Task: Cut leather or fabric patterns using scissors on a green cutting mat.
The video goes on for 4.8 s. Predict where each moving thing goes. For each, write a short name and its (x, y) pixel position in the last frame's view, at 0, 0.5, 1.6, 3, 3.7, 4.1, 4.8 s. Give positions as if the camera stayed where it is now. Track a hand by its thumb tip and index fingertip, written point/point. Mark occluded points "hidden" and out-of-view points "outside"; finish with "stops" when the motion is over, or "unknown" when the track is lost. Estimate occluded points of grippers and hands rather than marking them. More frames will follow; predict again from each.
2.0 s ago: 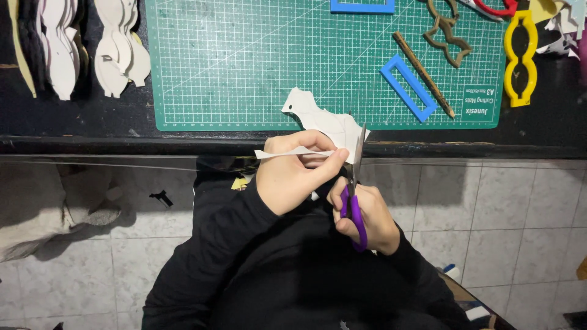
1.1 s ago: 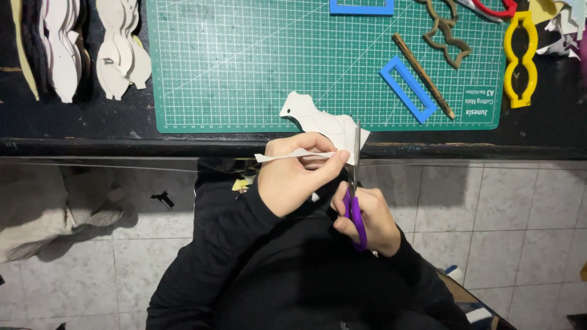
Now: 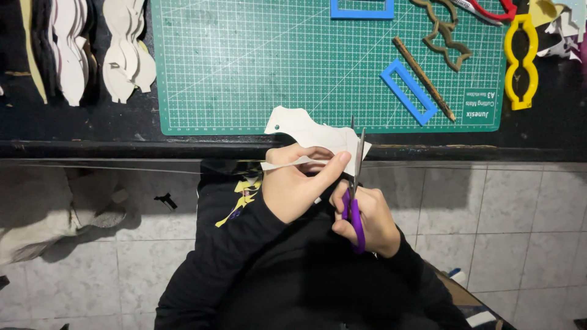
purple-handled scissors: (355, 192) (354, 193) (353, 192) (356, 187) (415, 160) (384, 176) (378, 77)
white leather piece with a hole: (319, 138) (318, 139) (315, 143) (318, 152) (316, 135) (264, 121) (311, 111)
left hand: (343, 159)/(338, 158) (344, 159)/(338, 160) (340, 155)/(340, 151) (346, 165)/(346, 167) (322, 165)/(321, 157) (275, 157)/(266, 142) (294, 129)/(295, 104)
right hand: (329, 227)/(342, 210) (328, 229)/(346, 214) (325, 226)/(343, 211) (329, 219)/(346, 207) (366, 183)/(378, 177) (346, 196)/(366, 191) (325, 124)/(357, 114)

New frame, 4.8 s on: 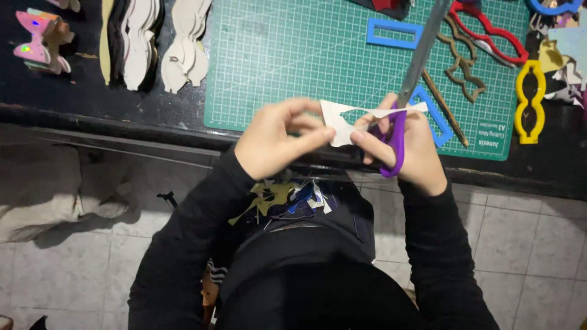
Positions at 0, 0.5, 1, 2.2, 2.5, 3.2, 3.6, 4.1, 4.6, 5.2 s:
purple-handled scissors: (405, 101) (489, 131) (346, 197) (341, 183) (342, 183) (341, 182) (344, 181) (343, 180) stops
white leather piece with a hole: (344, 123) (343, 113) (344, 119) (347, 133) (347, 132) (345, 132) (350, 136) stops
left hand: (329, 135)/(330, 115) (324, 129)/(324, 129) (325, 131)/(323, 131) (331, 146)/(326, 145) (332, 146)/(326, 146) (331, 138)/(327, 140) (335, 141)/(329, 142) (333, 140)/(329, 141) (332, 133)/(327, 135) (333, 134)/(329, 136)
right hand: (354, 135)/(382, 130) (436, 130)/(448, 133) (334, 234)/(336, 220) (320, 214)/(333, 205) (320, 213)/(335, 208) (321, 216)/(337, 208) (322, 213)/(337, 203) (321, 212)/(340, 206) stops

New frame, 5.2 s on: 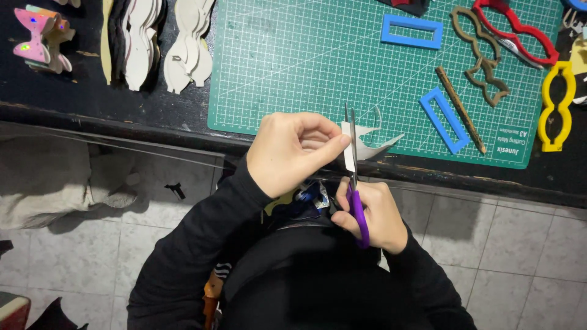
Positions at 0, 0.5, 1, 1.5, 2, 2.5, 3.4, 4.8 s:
purple-handled scissors: (354, 181) (355, 178) (354, 174) (356, 158) (372, 159) (406, 159) (433, 147) (445, 138)
white leather piece with a hole: (363, 145) (364, 148) (364, 141) (368, 128) (352, 117) (352, 117) (388, 93) (388, 116)
left hand: (345, 139)/(340, 139) (345, 139)/(341, 138) (343, 131)/(339, 131) (348, 120)/(342, 119) (222, 53)/(215, 35) (194, 37)/(180, 20) (364, 119)/(355, 114) (376, 145)/(368, 139)
right hand: (329, 218)/(351, 209) (333, 219)/(350, 203) (330, 210)/(354, 203) (332, 197)/(353, 189) (351, 201)/(360, 193) (392, 205)/(381, 193) (392, 167)/(395, 170) (392, 152)/(396, 149)

